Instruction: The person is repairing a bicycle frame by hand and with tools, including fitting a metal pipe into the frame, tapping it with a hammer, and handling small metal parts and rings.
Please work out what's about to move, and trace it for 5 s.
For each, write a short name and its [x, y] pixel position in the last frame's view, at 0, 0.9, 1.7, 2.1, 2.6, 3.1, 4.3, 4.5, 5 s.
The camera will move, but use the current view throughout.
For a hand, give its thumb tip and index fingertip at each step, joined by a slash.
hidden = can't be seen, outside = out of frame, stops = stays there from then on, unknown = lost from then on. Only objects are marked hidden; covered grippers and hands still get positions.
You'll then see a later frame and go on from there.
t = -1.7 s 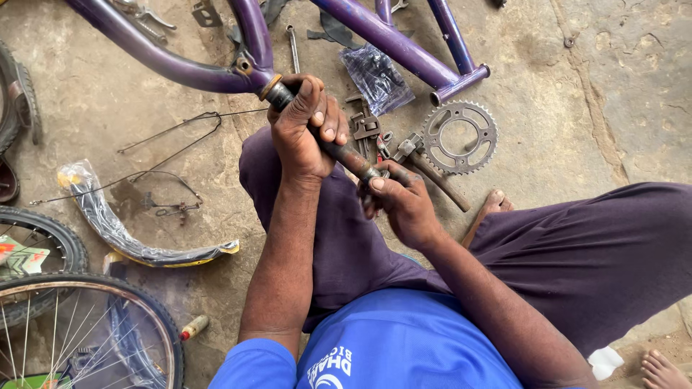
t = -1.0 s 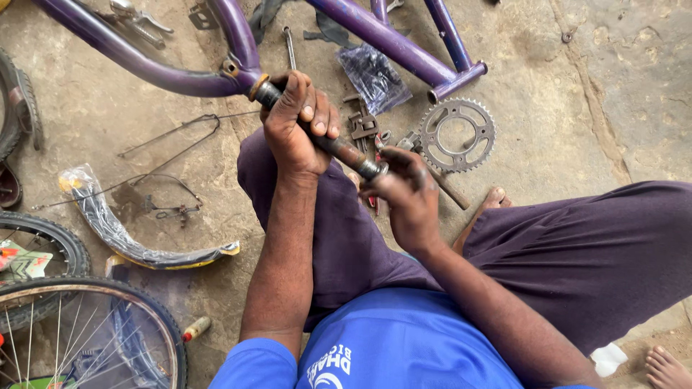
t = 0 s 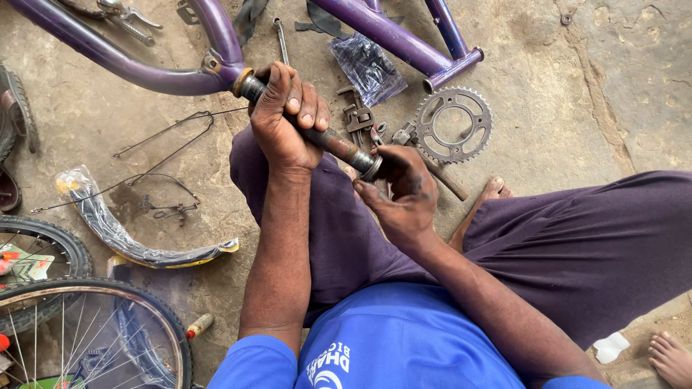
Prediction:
left hand: [269, 69]/[287, 87] [271, 67]/[287, 83] [277, 72]/[290, 77] [288, 75]/[293, 77] [287, 69]/[293, 76] [285, 75]/[291, 75] stops
right hand: [357, 184]/[378, 150] [359, 184]/[374, 164] [407, 174]/[412, 154] [413, 163]/[412, 143] [382, 179]/[378, 149] [403, 165]/[398, 147] [391, 162]/[371, 169] [400, 186]/[407, 170] [411, 165]/[399, 154]

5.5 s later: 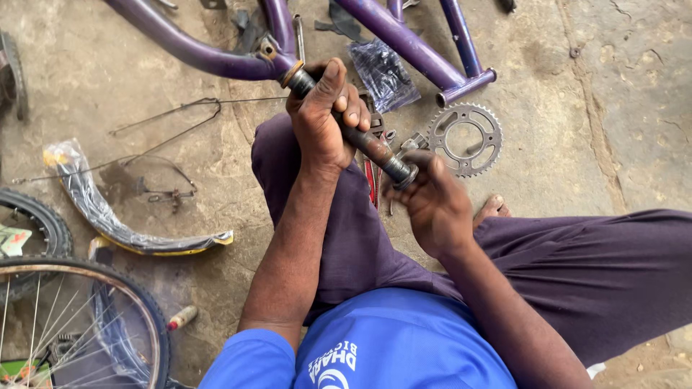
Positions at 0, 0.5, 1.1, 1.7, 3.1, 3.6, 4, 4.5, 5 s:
purple bicycle fork with dark steerer tube: [282, 67] [282, 74] [276, 69] [259, 79] [286, 82] [288, 82] [288, 79] [284, 78] [269, 79]
small threaded metal ring: [407, 177] [402, 187] [405, 216] [413, 172] [419, 172] [420, 169] [423, 172] [426, 171] [431, 166]
left hand: [329, 69]/[334, 74] [331, 72]/[337, 79] [327, 69]/[333, 74] [301, 73]/[316, 92] [340, 77]/[344, 79] [342, 80]/[345, 78] [343, 77]/[348, 80] [329, 72]/[338, 84] [288, 58]/[308, 67]
right hand: [437, 167]/[410, 162] [387, 207]/[410, 179] [417, 170]/[390, 179] [419, 168]/[411, 158] [406, 190]/[422, 154] [426, 174]/[414, 150] [410, 191]/[428, 154] [416, 188]/[433, 154] [438, 174]/[435, 152]

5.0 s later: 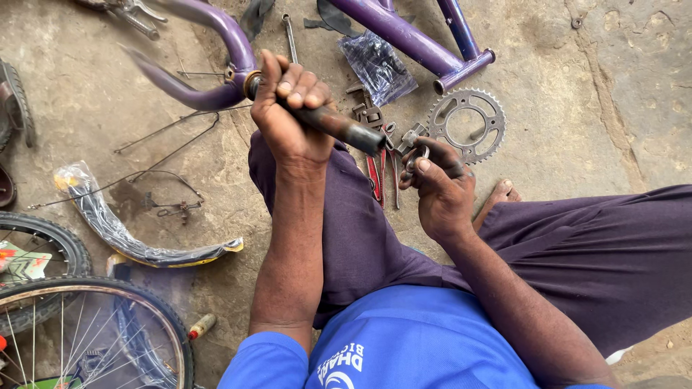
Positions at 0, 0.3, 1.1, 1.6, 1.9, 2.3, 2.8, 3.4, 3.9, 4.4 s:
purple bicycle fork with dark steerer tube: [240, 82] [256, 81] [221, 87] [219, 87] [181, 105] [184, 109] [208, 104] [207, 98] [204, 73] [190, 74]
small threaded metal ring: [417, 158] [414, 159] [410, 181] [417, 182] stops
left hand: [257, 59]/[279, 66] [222, 58]/[246, 53] [199, 73]/[221, 61] [195, 68]/[214, 62] [235, 82]/[241, 57] [217, 94]/[243, 98] [250, 96]/[273, 92] [240, 89]/[269, 89] [227, 64]/[258, 70] [215, 75]/[246, 76]
right hand: [425, 165]/[420, 142] [419, 155]/[414, 144] [404, 193]/[403, 172] [428, 125]/[414, 131] [477, 103]/[440, 110] [462, 114]/[451, 113] [454, 120]/[447, 117] [615, 125]/[577, 112] [626, 196]/[626, 182] [602, 289]/[591, 262]

